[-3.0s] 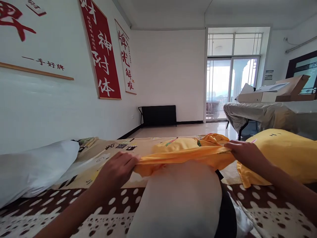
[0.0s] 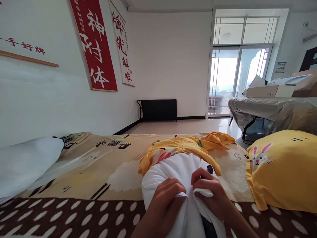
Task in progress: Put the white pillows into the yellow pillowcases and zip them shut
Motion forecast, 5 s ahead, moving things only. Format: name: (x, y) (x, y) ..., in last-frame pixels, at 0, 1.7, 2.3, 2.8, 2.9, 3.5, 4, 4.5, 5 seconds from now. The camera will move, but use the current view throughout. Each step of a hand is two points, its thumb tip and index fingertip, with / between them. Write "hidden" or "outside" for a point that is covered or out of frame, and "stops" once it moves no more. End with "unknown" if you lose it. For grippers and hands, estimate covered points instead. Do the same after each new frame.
white pillow: (179, 185) (180, 192) (181, 195) (185, 202) (184, 207) (188, 213) (190, 210) (188, 192) (191, 184)
yellow pillowcase: (178, 147) (178, 147) (182, 148) (186, 155) (185, 157) (188, 157) (188, 159) (183, 150) (183, 150)
left hand: (183, 194)/(185, 206) (182, 197)/(175, 200) (175, 160)/(176, 160) (181, 164)/(181, 165) (184, 170)/(183, 172) (190, 167)/(187, 175) (216, 207)/(208, 193) (201, 161)/(196, 158) (203, 162)/(206, 158)

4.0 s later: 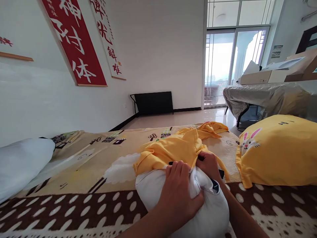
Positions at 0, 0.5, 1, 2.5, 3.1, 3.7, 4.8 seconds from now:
white pillow: (182, 195) (179, 180) (184, 172) (201, 160) (203, 163) (216, 159) (197, 182)
yellow pillowcase: (176, 149) (170, 142) (170, 142) (186, 129) (186, 130) (196, 131) (139, 160)
left hand: (201, 191)/(193, 179) (188, 150)/(183, 148) (191, 151)/(193, 147) (175, 148)/(176, 145) (177, 150)/(180, 148) (190, 139)/(194, 141) (192, 163)/(198, 153)
right hand: (194, 157)/(195, 164) (201, 164)/(196, 151) (182, 170)/(182, 156) (185, 167)/(185, 144) (182, 169)/(188, 149) (205, 144)/(212, 138) (191, 158)/(189, 150)

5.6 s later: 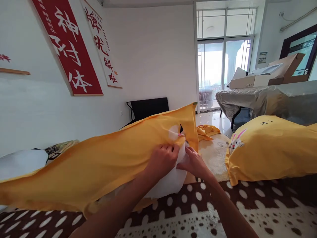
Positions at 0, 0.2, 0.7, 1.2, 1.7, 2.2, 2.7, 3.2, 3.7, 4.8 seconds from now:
white pillow: (166, 178) (161, 189) (172, 171) (163, 170) (161, 178) (150, 190) (127, 181) (138, 171) (144, 172) (172, 155)
yellow pillowcase: (116, 159) (114, 167) (110, 176) (104, 181) (106, 170) (106, 161) (114, 153) (131, 146) (145, 151) (168, 173)
left hand: (172, 151)/(173, 151) (176, 157)/(177, 156) (174, 191)/(179, 173) (172, 195)/(178, 176) (163, 190)/(164, 190) (156, 182)/(155, 189) (156, 163)/(154, 168) (172, 160)/(167, 163) (178, 169)/(173, 173) (150, 160)/(154, 160)
right hand: (177, 166)/(180, 151) (172, 169)/(171, 152) (183, 154)/(181, 151) (178, 166)/(173, 164) (169, 174)/(166, 168) (180, 160)/(178, 161) (189, 166)/(193, 169) (196, 173)/(196, 175) (183, 166)/(186, 165) (198, 151)/(203, 153)

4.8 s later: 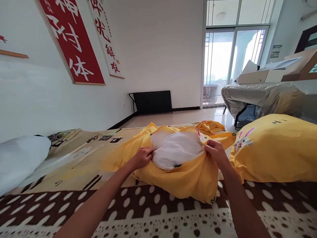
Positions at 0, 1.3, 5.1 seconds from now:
white pillow: (176, 150) (154, 155) (146, 187)
yellow pillowcase: (171, 169) (148, 189) (134, 158)
left hand: (152, 153)/(157, 154) (125, 163)/(117, 171) unknown
right hand: (205, 148)/(209, 149) (189, 157)/(191, 164) (264, 52)/(258, 65)

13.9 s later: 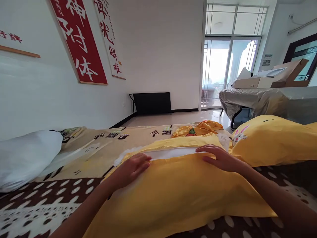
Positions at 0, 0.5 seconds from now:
left hand: (146, 163)/(148, 162) (135, 159)/(128, 165)
right hand: (206, 157)/(199, 152) (205, 150)/(211, 154)

